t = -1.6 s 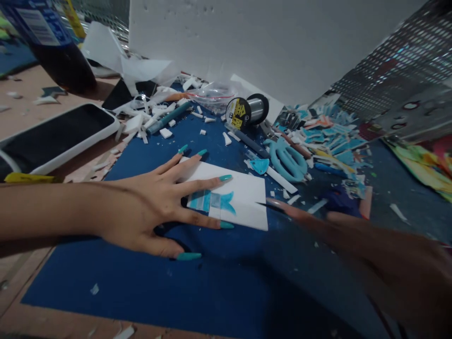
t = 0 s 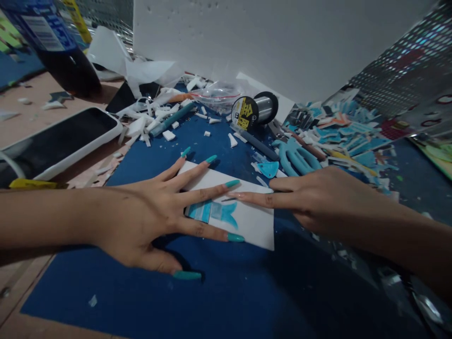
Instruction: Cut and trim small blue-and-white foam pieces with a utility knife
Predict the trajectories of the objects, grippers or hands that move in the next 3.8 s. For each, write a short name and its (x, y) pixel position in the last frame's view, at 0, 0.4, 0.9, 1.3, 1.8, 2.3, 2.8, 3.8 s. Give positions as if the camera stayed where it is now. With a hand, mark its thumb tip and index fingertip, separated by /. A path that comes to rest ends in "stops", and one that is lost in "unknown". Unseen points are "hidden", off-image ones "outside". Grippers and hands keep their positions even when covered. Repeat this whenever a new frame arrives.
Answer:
white foam sheet with blue stripes: (242, 209) (242, 207) (242, 207) (242, 205) (243, 206) (209, 179) (204, 189) (205, 190)
green utility knife: (234, 199) (235, 201) (238, 201) (244, 200) (254, 194) (284, 174) (247, 195) (238, 198)
left hand: (181, 271)/(231, 235) (179, 270)/(232, 236) (179, 271)/(230, 234) (180, 268)/(229, 234) (187, 283)/(234, 240) (196, 277)/(221, 212) (182, 237)/(210, 163) (188, 237)/(217, 169)
right hand: (291, 193)/(232, 194) (293, 191)/(233, 194) (295, 191)/(241, 194) (309, 198)/(249, 194) (311, 191)/(255, 189) (298, 191)/(272, 158) (264, 208)/(238, 177) (272, 215)/(226, 186)

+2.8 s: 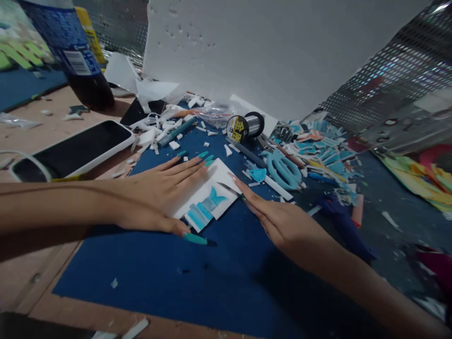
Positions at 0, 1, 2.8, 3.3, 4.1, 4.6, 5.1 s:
white foam sheet with blue stripes: (206, 190) (207, 192) (212, 173) (214, 161) (221, 159) (196, 141) (195, 140)
small foam piece with blue fishtail shape: hidden hidden hidden hidden (223, 188) (236, 176) (226, 170)
green utility knife: (242, 196) (234, 199) (279, 179) (262, 218) (257, 222) (260, 164) (253, 167)
left hand: (188, 231)/(211, 169) (194, 231)/(217, 174) (196, 212)/(210, 151) (204, 193)/(203, 139) (207, 166)/(196, 171) (190, 151)/(189, 158) (184, 155)/(177, 117)
right hand: (256, 206)/(234, 181) (262, 213)/(224, 189) (270, 187)/(275, 151) (227, 168)/(233, 183) (229, 177)/(231, 189) (243, 171)/(242, 186) (231, 165)/(237, 186)

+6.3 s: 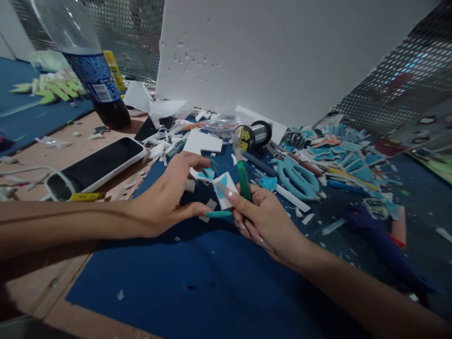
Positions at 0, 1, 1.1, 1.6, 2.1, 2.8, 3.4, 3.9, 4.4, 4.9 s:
small foam piece with blue fishtail shape: (225, 189) (212, 204) (212, 204) (199, 182) (206, 185) (205, 185) (205, 189) (204, 190) (207, 204) (208, 201)
green utility knife: (243, 177) (239, 183) (239, 183) (250, 190) (236, 197) (230, 198) (231, 199) (231, 200) (224, 209) (226, 209)
left hand: (214, 202)/(211, 169) (217, 224)/(207, 191) (214, 218)/(211, 191) (208, 197)/(213, 163) (207, 202)/(219, 168) (208, 211)/(214, 171) (210, 211)/(220, 175) (211, 213)/(222, 177) (211, 227)/(226, 189) (209, 225)/(219, 179)
right hand: (224, 186)/(235, 209) (223, 189)/(232, 209) (221, 192)/(231, 208) (250, 187)/(248, 209) (236, 197)/(216, 193) (234, 198)/(231, 202) (234, 198)/(231, 204) (234, 197)/(228, 204) (229, 199)/(219, 205) (229, 203)/(223, 207)

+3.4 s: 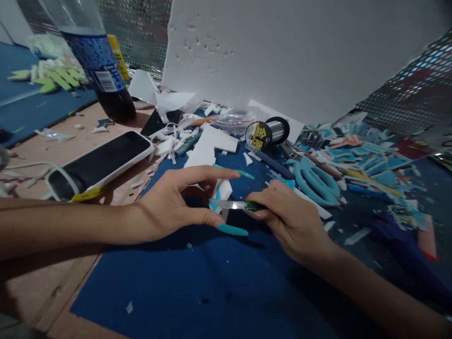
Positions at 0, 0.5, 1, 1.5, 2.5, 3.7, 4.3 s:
small foam piece with blue fishtail shape: (221, 194) (221, 195) (224, 212) (225, 208) (224, 217) stops
green utility knife: (249, 205) (248, 206) (241, 217) (244, 216) stops
left hand: (228, 220)/(239, 178) (228, 222)/(241, 181) (230, 239)/(247, 196) (227, 235)/(238, 184) (223, 230)/(241, 197) (225, 239)/(236, 201) (226, 238)/(248, 199)
right hand: (255, 206)/(247, 210) (254, 204)/(244, 210) (248, 207)/(235, 211) (248, 210)/(239, 213) (249, 212)/(236, 214) (245, 211)/(236, 216) (247, 210)/(240, 216)

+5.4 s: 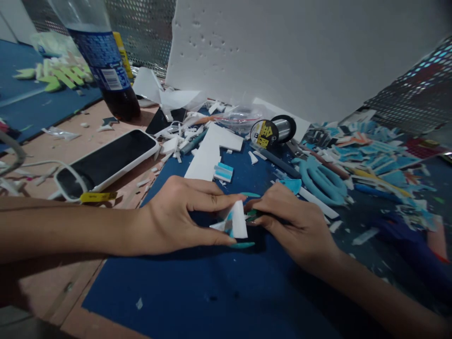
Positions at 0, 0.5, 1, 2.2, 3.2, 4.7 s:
small foam piece with blue fishtail shape: (234, 220) (235, 220) (235, 221) (237, 223) (238, 212) (231, 209)
green utility knife: (253, 216) (258, 213) (256, 212) (258, 210) (264, 202) (257, 198)
left hand: (234, 238)/(251, 201) (234, 237)/(256, 198) (235, 231)/(248, 199) (236, 234)/(249, 197) (235, 229)/(245, 203) (237, 231)/(239, 202)
right hand: (253, 208)/(248, 215) (254, 205)/(249, 211) (252, 206)/(249, 212) (255, 206)/(253, 213) (260, 200)/(256, 207) (268, 200)/(279, 228)

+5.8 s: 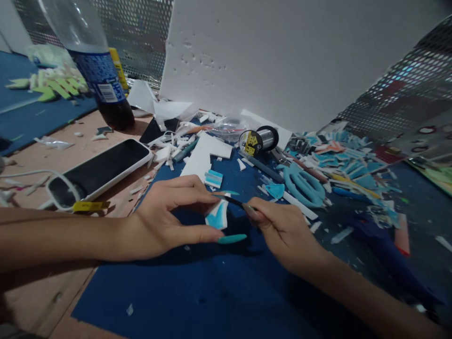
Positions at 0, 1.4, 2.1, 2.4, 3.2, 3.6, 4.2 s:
small foam piece with blue fishtail shape: (218, 216) (219, 206) (219, 215) (221, 209) (221, 207) (223, 215) (222, 200)
green utility knife: (243, 205) (250, 204) (248, 210) (248, 208) (254, 206) (249, 210) (252, 205)
left hand: (224, 232)/(226, 210) (219, 222)/(230, 196) (221, 228)/(227, 208) (223, 228)/(228, 195) (217, 217)/(230, 198) (223, 227)/(229, 208) (224, 230)/(220, 200)
right hand: (250, 207)/(260, 228) (254, 203)/(250, 218) (256, 206)/(244, 220) (256, 205)/(245, 217) (258, 204)/(256, 221) (257, 208)/(247, 223) (255, 203)/(249, 214)

